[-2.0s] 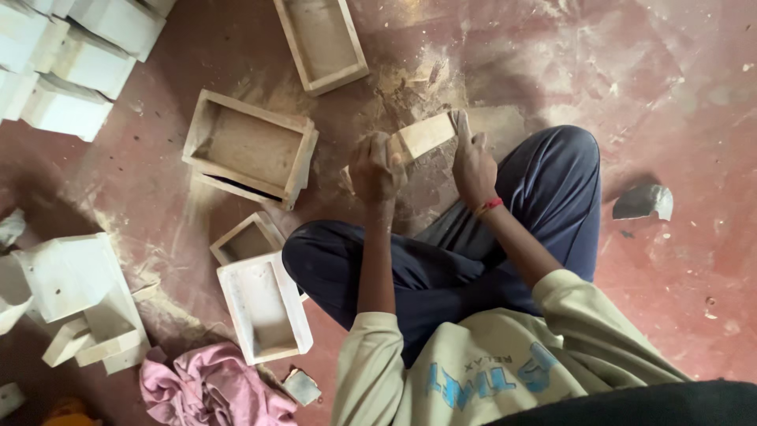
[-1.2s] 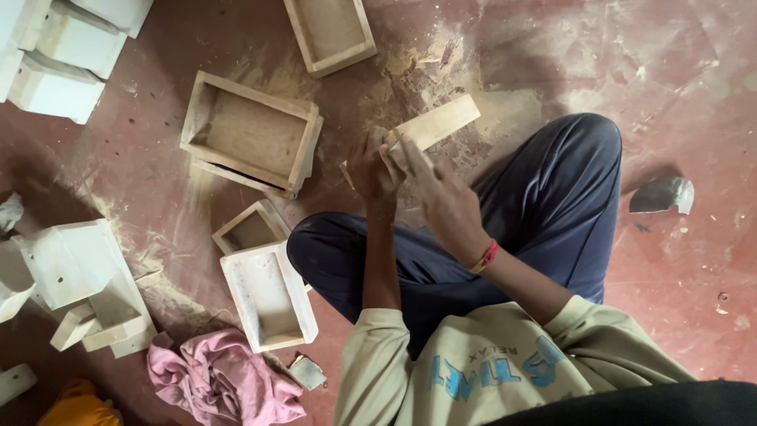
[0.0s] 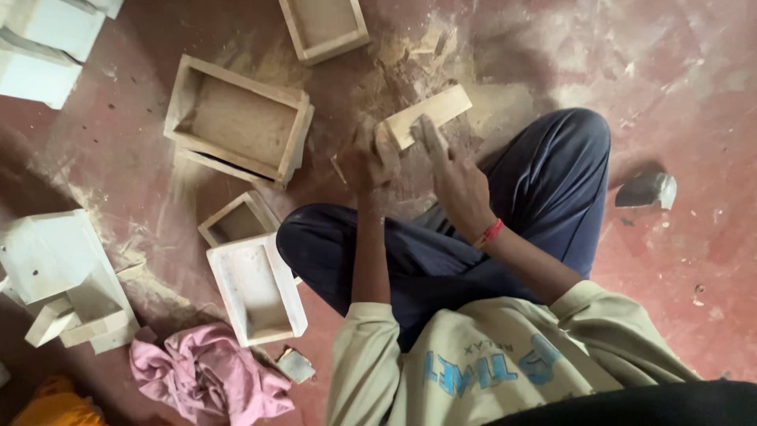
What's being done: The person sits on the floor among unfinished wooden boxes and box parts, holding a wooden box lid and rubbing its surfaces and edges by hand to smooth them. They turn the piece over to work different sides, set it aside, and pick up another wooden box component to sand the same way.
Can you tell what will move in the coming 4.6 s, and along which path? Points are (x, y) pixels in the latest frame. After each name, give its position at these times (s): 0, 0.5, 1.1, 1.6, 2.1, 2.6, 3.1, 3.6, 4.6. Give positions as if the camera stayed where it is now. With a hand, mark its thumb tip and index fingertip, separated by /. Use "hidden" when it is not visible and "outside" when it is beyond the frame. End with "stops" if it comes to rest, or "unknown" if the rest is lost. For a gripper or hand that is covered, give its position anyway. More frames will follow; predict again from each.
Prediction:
shallow wooden box lid with one reddish side: (414, 125) (419, 122) (415, 117) (412, 114) (407, 117) (405, 117) (401, 121) (409, 124) (370, 136)
folded piece of sandpaper: (422, 128) (407, 127) (401, 130) (409, 96) (433, 101) (449, 93) (404, 112) (422, 107) (516, 89)
left hand: (382, 129)/(376, 125) (384, 125)/(380, 127) (379, 116)/(374, 111) (377, 108)/(371, 103) (370, 111)/(366, 107) (372, 115)/(368, 110) (360, 122)/(360, 119) (363, 123)/(360, 121) (346, 160)/(322, 135)
right hand: (443, 163)/(431, 121) (424, 166)/(417, 120) (425, 164)/(407, 119) (436, 132)/(419, 92) (439, 139)/(437, 82) (461, 119)/(449, 76) (427, 135)/(405, 102) (445, 141)/(434, 102) (510, 123)/(522, 67)

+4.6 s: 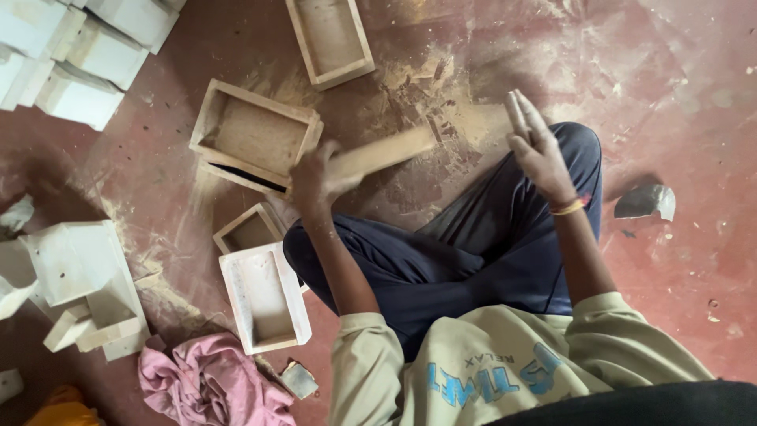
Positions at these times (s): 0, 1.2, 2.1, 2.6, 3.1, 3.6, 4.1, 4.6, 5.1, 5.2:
shallow wooden box lid with one reddish side: (378, 156) (420, 133) (432, 123) (451, 118) (429, 114) (428, 109) (420, 108) (415, 122) (423, 110) (423, 110)
folded piece of sandpaper: (515, 109) (411, 146) (433, 120) (470, 113) (480, 74) (416, 131) (435, 101) (426, 96) (413, 135) (424, 121)
left hand: (355, 179)/(334, 155) (384, 151)/(385, 140) (391, 131)/(410, 134) (416, 125)/(431, 129) (396, 126)/(414, 128) (390, 130)/(409, 136) (384, 127)/(404, 136) (381, 129)/(403, 131) (384, 127)/(400, 136) (385, 126)/(399, 140)
right hand: (510, 141)/(518, 89) (423, 173)/(407, 139) (449, 143)/(439, 122) (488, 125)/(486, 126) (487, 77)/(490, 80) (442, 151)/(425, 128) (459, 119)/(446, 106) (439, 113)/(437, 103) (447, 148)/(438, 135) (449, 139)/(450, 138)

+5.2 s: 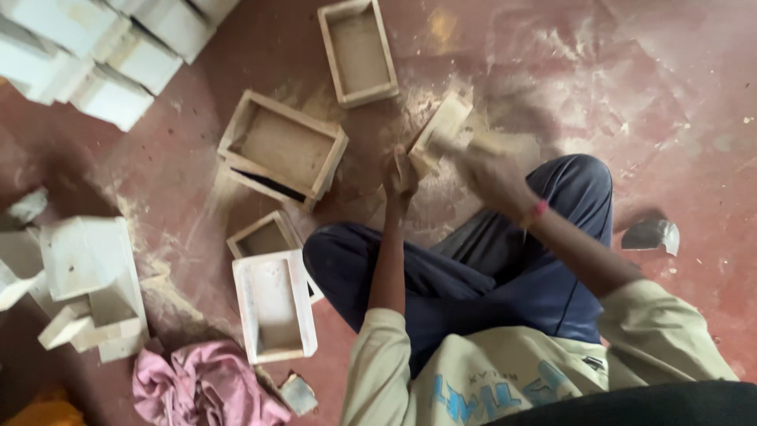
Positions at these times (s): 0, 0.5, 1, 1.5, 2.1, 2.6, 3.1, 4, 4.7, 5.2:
shallow wooden box lid with one reddish side: (438, 134) (437, 128) (443, 131) (447, 134) (441, 137) (444, 161) (422, 134) (424, 137) (421, 136) (420, 132)
folded piece of sandpaper: (439, 144) (425, 159) (438, 159) (485, 94) (529, 77) (470, 134) (418, 149) (415, 170) (447, 145) (401, 173)
left hand: (400, 146)/(412, 160) (395, 144)/(417, 150) (404, 147)/(416, 159) (419, 143)/(427, 142) (410, 160)/(416, 163) (445, 187)/(417, 156) (426, 167)/(404, 146) (418, 182)/(401, 160) (414, 175)/(396, 150) (413, 176)/(398, 151)
right hand: (462, 162)/(463, 162) (454, 179)/(440, 159) (469, 170)/(459, 161) (496, 119)/(486, 109) (527, 104)/(517, 88) (478, 146)/(469, 129) (425, 165)/(420, 136) (445, 181)/(434, 161) (446, 152)/(442, 142) (423, 187)/(408, 160)

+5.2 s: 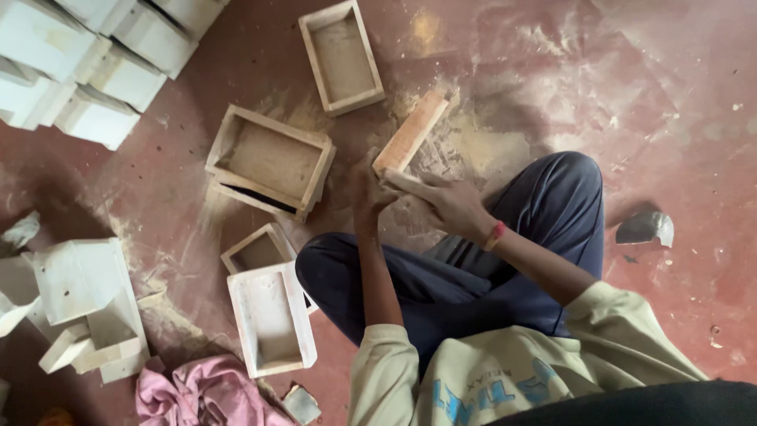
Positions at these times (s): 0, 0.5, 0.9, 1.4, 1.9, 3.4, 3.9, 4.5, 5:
shallow wooden box lid with one reddish side: (410, 135) (410, 144) (405, 139) (419, 144) (415, 142) (425, 142) (419, 131) stops
folded piece of sandpaper: (393, 179) (428, 135) (416, 153) (435, 136) (415, 156) (433, 146) (460, 101) (437, 138) (422, 164)
left hand: (406, 180)/(390, 156) (393, 174)/(378, 163) (357, 158)/(337, 158) (408, 179)/(388, 165) (410, 179)/(390, 164) (423, 182)/(405, 147) (420, 176)/(398, 142) (420, 171)/(399, 137) (420, 183)/(399, 150)
right hand: (415, 191)/(399, 166) (433, 152)/(423, 135) (438, 162)/(433, 155) (441, 150)/(428, 131) (423, 174)/(410, 148) (449, 177)/(433, 138) (465, 122)/(454, 83) (448, 165)/(433, 129) (440, 189)/(420, 162)

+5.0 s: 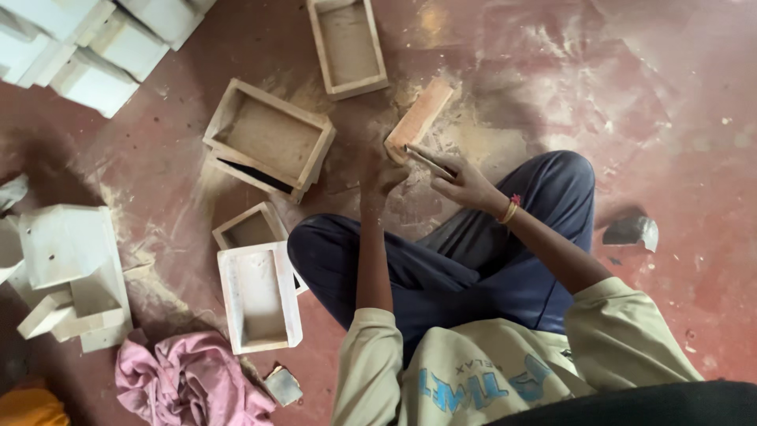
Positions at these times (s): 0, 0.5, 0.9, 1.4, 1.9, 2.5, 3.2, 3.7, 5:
shallow wooden box lid with one reddish side: (418, 121) (420, 121) (422, 129) (403, 144) (412, 127) (336, 42) (337, 57) stops
deeper plain wooden box: (269, 134) (269, 134) (269, 134) (269, 134) (269, 134) (269, 134) (284, 123) (358, 129) (396, 149)
folded piece of sandpaper: (419, 155) (414, 157) (462, 101) (494, 130) (496, 127) (486, 123) (464, 129) (464, 137) (442, 159)
left hand: (416, 174)/(397, 140) (414, 173)/(394, 139) (411, 167)/(389, 136) (409, 188)/(399, 153) (406, 155)/(405, 139) (356, 38)/(353, 16) (316, 95)/(296, 86) (293, 115)/(301, 105) (343, 135)/(359, 125)
right hand: (435, 181)/(417, 153) (439, 173)/(414, 140) (469, 128)/(461, 90) (490, 150)/(500, 119) (492, 147)/(499, 109) (484, 137)/(488, 101) (462, 141)/(461, 113) (465, 149)/(460, 122) (440, 165)/(439, 163)

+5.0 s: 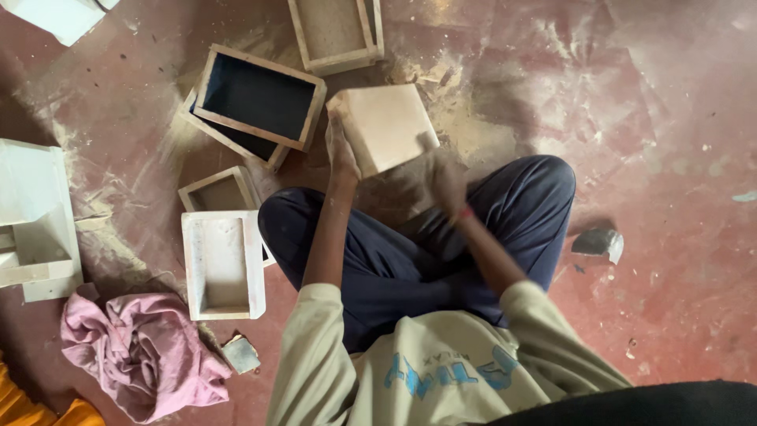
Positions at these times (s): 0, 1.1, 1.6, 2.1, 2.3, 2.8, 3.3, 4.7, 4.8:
deeper plain wooden box: (383, 129) (386, 124) (395, 121) stops
folded piece of sandpaper: (428, 144) (436, 126) (376, 123) (414, 144) (391, 156) (426, 148) (443, 132) (431, 138) (407, 153)
left hand: (330, 104)/(348, 95) (331, 104)/(345, 95) (336, 112)/(350, 102) (334, 116)/(349, 106) (328, 115)/(343, 105) (331, 118)/(343, 108) (333, 115)/(346, 104) (334, 122)/(346, 107) (332, 126)/(345, 111)
right hand: (426, 150)/(425, 148) (438, 122)/(434, 109) (395, 148)/(400, 160) (411, 159)/(417, 164) (403, 163)/(400, 161) (420, 162)/(424, 159) (450, 135)/(452, 135) (427, 151)/(432, 152) (408, 172)/(412, 170)

